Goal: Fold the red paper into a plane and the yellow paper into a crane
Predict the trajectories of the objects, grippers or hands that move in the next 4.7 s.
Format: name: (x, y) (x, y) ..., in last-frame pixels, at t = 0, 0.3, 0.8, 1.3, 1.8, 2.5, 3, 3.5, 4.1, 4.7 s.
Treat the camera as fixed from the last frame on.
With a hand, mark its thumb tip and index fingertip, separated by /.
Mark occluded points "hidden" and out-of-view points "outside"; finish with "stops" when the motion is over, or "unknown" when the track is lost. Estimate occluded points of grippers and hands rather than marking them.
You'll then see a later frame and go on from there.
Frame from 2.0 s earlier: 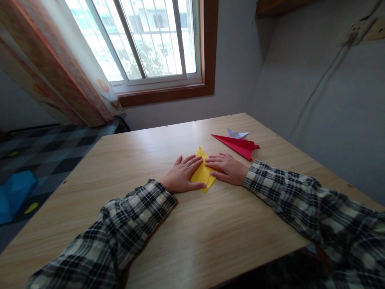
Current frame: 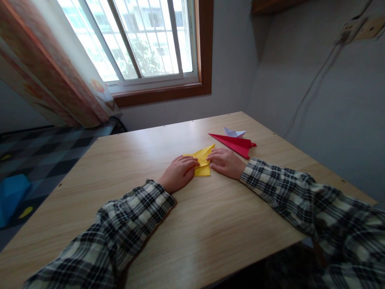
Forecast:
yellow origami paper: (200, 161) (200, 160) (201, 164) (202, 163) (203, 157) (203, 152) (207, 156) (208, 161) (209, 169) (208, 167)
left hand: (195, 169)/(201, 168) (196, 167)/(198, 168) (193, 161)/(192, 165) (195, 163)/(194, 166) (192, 163)/(195, 165) (195, 160)/(198, 158) (201, 168)/(199, 179) (190, 157)/(186, 154) (206, 179)/(209, 172) (209, 184)/(208, 167)
right hand: (210, 166)/(206, 162) (210, 165)/(206, 161) (218, 162)/(206, 148) (212, 160)/(210, 159) (213, 155)/(210, 150) (212, 155)/(203, 154) (214, 150)/(206, 150) (211, 154)/(209, 159) (207, 159)/(219, 165) (211, 156)/(211, 154)

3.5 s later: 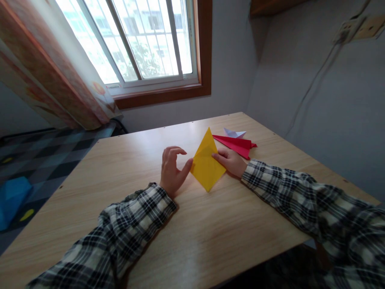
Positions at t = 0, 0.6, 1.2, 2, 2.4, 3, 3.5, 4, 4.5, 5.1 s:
left hand: (191, 159)/(186, 156) (207, 180)/(210, 173) (209, 185)/(209, 169) (209, 183)/(204, 168) (210, 187)/(207, 166) (207, 180)/(208, 166) (209, 188)/(206, 165) (209, 188)/(205, 170) (210, 188)/(206, 170) (204, 178)/(210, 162)
right hand: (211, 155)/(209, 160) (208, 160)/(219, 166) (211, 157)/(212, 155) (214, 160)/(212, 161) (219, 162)/(211, 163) (217, 164)/(212, 164) (214, 163)/(212, 164) (215, 163)/(218, 163) (210, 161)/(218, 165) (211, 163)/(217, 165)

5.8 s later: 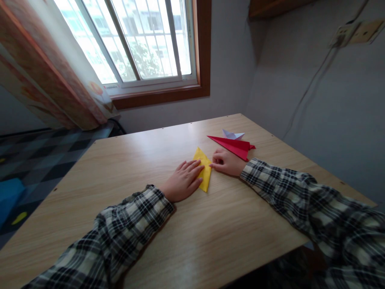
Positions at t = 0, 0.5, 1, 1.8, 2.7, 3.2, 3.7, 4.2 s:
right hand: (209, 165)/(217, 167) (209, 163)/(216, 166) (215, 162)/(205, 161) (213, 166)/(206, 167) (213, 171)/(204, 171) (212, 173)/(204, 175) (212, 175)/(208, 180) (212, 179)/(209, 183)

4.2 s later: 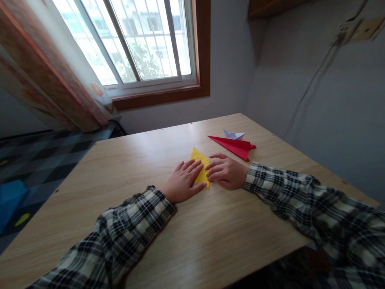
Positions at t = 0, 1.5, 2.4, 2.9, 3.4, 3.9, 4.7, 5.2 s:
right hand: (212, 179)/(210, 184) (215, 189)/(210, 190) (213, 176)/(207, 177) (216, 170)/(207, 167) (214, 175)/(204, 172) (213, 170)/(207, 168) stops

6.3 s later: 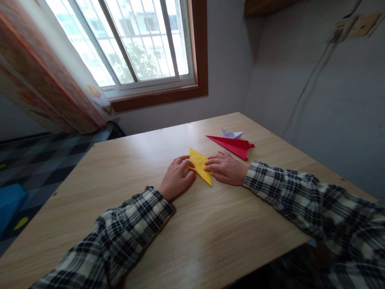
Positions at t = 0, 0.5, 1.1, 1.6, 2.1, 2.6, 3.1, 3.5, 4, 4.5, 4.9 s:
yellow origami paper: (200, 165) (199, 166) (199, 167) (199, 167) (199, 166) (200, 163) (202, 160) stops
left hand: (191, 171)/(194, 168) (193, 171)/(194, 163) (194, 172)/(194, 164) (194, 172)/(193, 167) (194, 170)/(194, 169) (191, 169)/(194, 164) (197, 172)/(199, 164) (198, 174)/(203, 165) (202, 177)/(208, 172) (204, 181)/(210, 178) (205, 183)/(212, 181)

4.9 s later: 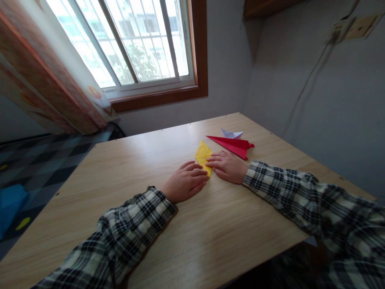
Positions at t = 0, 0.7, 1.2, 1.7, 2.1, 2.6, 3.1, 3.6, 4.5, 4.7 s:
yellow origami paper: (204, 159) (204, 162) (205, 165) stops
left hand: (206, 183)/(212, 181) (202, 176)/(205, 172) (203, 178)/(206, 172) (206, 184)/(208, 175) (206, 184)/(209, 174) (206, 184)/(209, 174) (206, 183)/(208, 174) (206, 183)/(208, 174) (205, 182)/(203, 168) (206, 183)/(206, 166)
right hand: (214, 169)/(205, 166) (213, 171)/(205, 170) (212, 167)/(208, 168) (212, 166)/(211, 158) (212, 167)/(210, 159) (212, 168)/(208, 158) (213, 167)/(206, 158) (212, 167)/(207, 165) (212, 170)/(209, 171) (212, 169)/(210, 171)

